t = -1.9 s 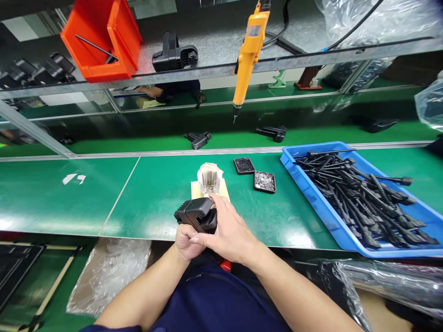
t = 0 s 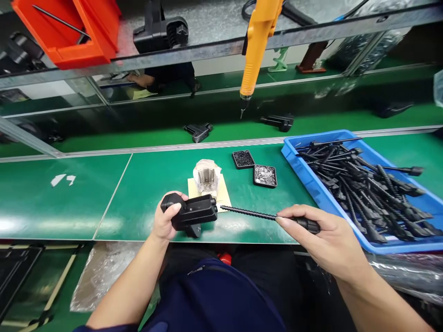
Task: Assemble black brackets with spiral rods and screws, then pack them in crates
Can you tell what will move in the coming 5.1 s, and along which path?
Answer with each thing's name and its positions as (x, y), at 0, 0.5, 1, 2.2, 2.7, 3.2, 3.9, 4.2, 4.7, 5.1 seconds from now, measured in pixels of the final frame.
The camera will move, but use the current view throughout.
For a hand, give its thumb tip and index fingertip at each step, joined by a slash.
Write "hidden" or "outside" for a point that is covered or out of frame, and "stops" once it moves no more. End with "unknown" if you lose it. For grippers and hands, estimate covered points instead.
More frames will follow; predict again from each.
black plastic bracket: (192, 212) (193, 216) (200, 222) (200, 223) (198, 223) stops
black spiral rod with knob: (273, 217) (266, 217) (248, 221) (236, 218) (232, 217) (232, 216) (228, 213) (228, 215) stops
left hand: (179, 202)/(180, 194) (182, 212)/(183, 199) (189, 216)/(191, 203) (187, 217)/(192, 204) (183, 210)/(187, 204) (183, 210)/(185, 204) (181, 208)/(183, 203) (180, 209)/(183, 204) (183, 209)/(185, 204) (184, 209)/(186, 205)
right hand: (274, 218)/(275, 220) (270, 214)/(274, 221) (253, 219)/(254, 225) (245, 212)/(239, 209) (242, 205)/(236, 200) (244, 210)/(242, 201) (241, 212)/(242, 206) (237, 217)/(239, 208) (237, 216)/(237, 208) (233, 220)/(234, 210)

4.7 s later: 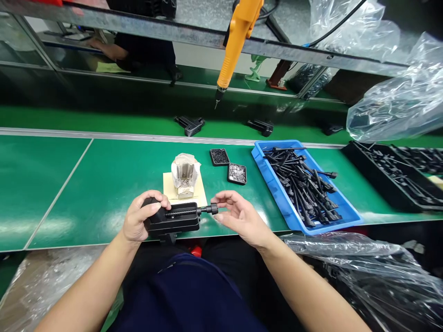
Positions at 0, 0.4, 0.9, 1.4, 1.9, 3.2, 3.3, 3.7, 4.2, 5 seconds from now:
black plastic bracket: (172, 219) (173, 220) (173, 220) (174, 220) (176, 223) (173, 225) (166, 224) (166, 212) (184, 206) (186, 177)
black spiral rod with knob: (207, 209) (207, 212) (206, 211) (206, 211) (205, 214) (203, 206) (193, 197) (186, 186) hidden hidden
left hand: (159, 205)/(161, 200) (160, 205)/(162, 200) (162, 206)/(163, 201) (163, 207)/(163, 202) (167, 210)/(166, 205) (163, 203)/(161, 204) (158, 197)/(155, 200) (159, 186)/(153, 190) (192, 181)/(180, 175) (193, 141)/(195, 150)
right hand: (215, 211)/(214, 203) (211, 214)/(211, 205) (211, 213)/(209, 206) (210, 211)/(207, 209) (206, 214)/(203, 217) (208, 213)/(205, 200) (199, 219)/(200, 206) (164, 240)/(165, 223) (180, 227)/(175, 223) (239, 175)/(236, 172)

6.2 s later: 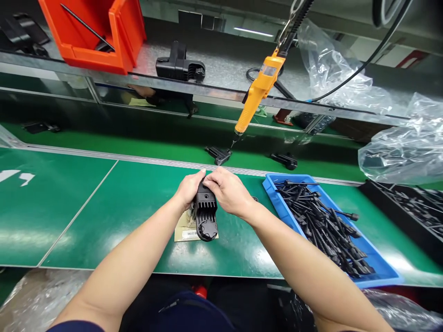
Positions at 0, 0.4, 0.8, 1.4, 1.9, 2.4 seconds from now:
right hand: (204, 180)/(204, 187) (208, 200)/(202, 191) (231, 185)/(230, 184) (229, 186)/(231, 184) (229, 187)/(229, 185) (230, 182)/(233, 185)

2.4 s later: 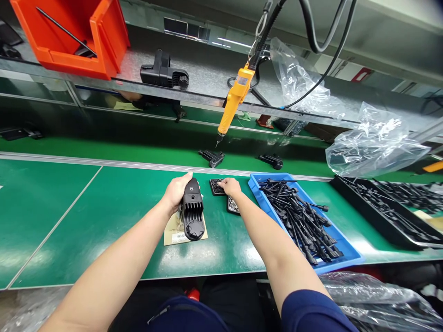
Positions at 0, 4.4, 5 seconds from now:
orange electric screwdriver: (235, 100) (215, 110) (222, 102)
right hand: (218, 183)/(221, 186) (229, 104)/(204, 115) (185, 123)/(194, 125)

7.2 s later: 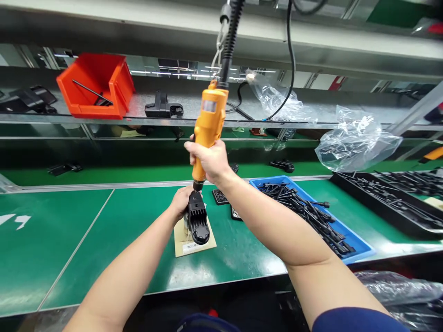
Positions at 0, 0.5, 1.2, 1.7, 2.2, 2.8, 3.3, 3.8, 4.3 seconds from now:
black plastic bracket: (197, 218) (159, 219) (147, 203) (158, 168) (162, 171) stops
black spiral rod with knob: hidden (202, 212) (172, 203) hidden hidden hidden hidden hidden hidden
orange electric screwdriver: (208, 132) (223, 123) stops
black plastic bracket: (163, 108) (163, 108) (163, 108) (163, 108) (163, 108) (169, 106) (158, 114) (197, 262) (199, 274)
left hand: (199, 188)/(201, 192) (149, 176)/(153, 183) (119, 184)/(134, 186) (164, 172)/(156, 174) (175, 186)/(169, 184) (180, 114)/(160, 102) (168, 135)/(147, 108) (177, 285)/(185, 265) (192, 296)/(188, 223)
right hand: (186, 139)/(195, 137) (216, 197)/(214, 180) (221, 224)/(220, 221) (220, 236)/(220, 235) (222, 241)/(219, 239) (223, 235)/(220, 239) (225, 233)/(222, 236) (200, 279)/(200, 234) (213, 246)/(205, 244)

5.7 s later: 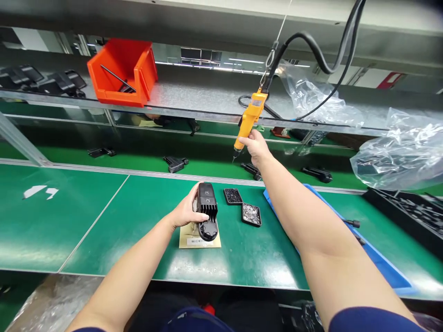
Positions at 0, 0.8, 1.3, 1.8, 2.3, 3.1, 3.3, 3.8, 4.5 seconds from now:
orange electric screwdriver: (251, 120) (243, 113) (249, 111) (244, 120) (234, 117) (223, 132) (225, 132) (232, 123) (244, 117)
right hand: (239, 139)/(245, 131) (220, 131)/(222, 123) (222, 124)/(226, 120) (210, 136)/(217, 133) (198, 145)/(203, 137) (226, 125)/(210, 133) (243, 119)/(212, 128) (198, 142)/(206, 143) (210, 129)/(216, 124)

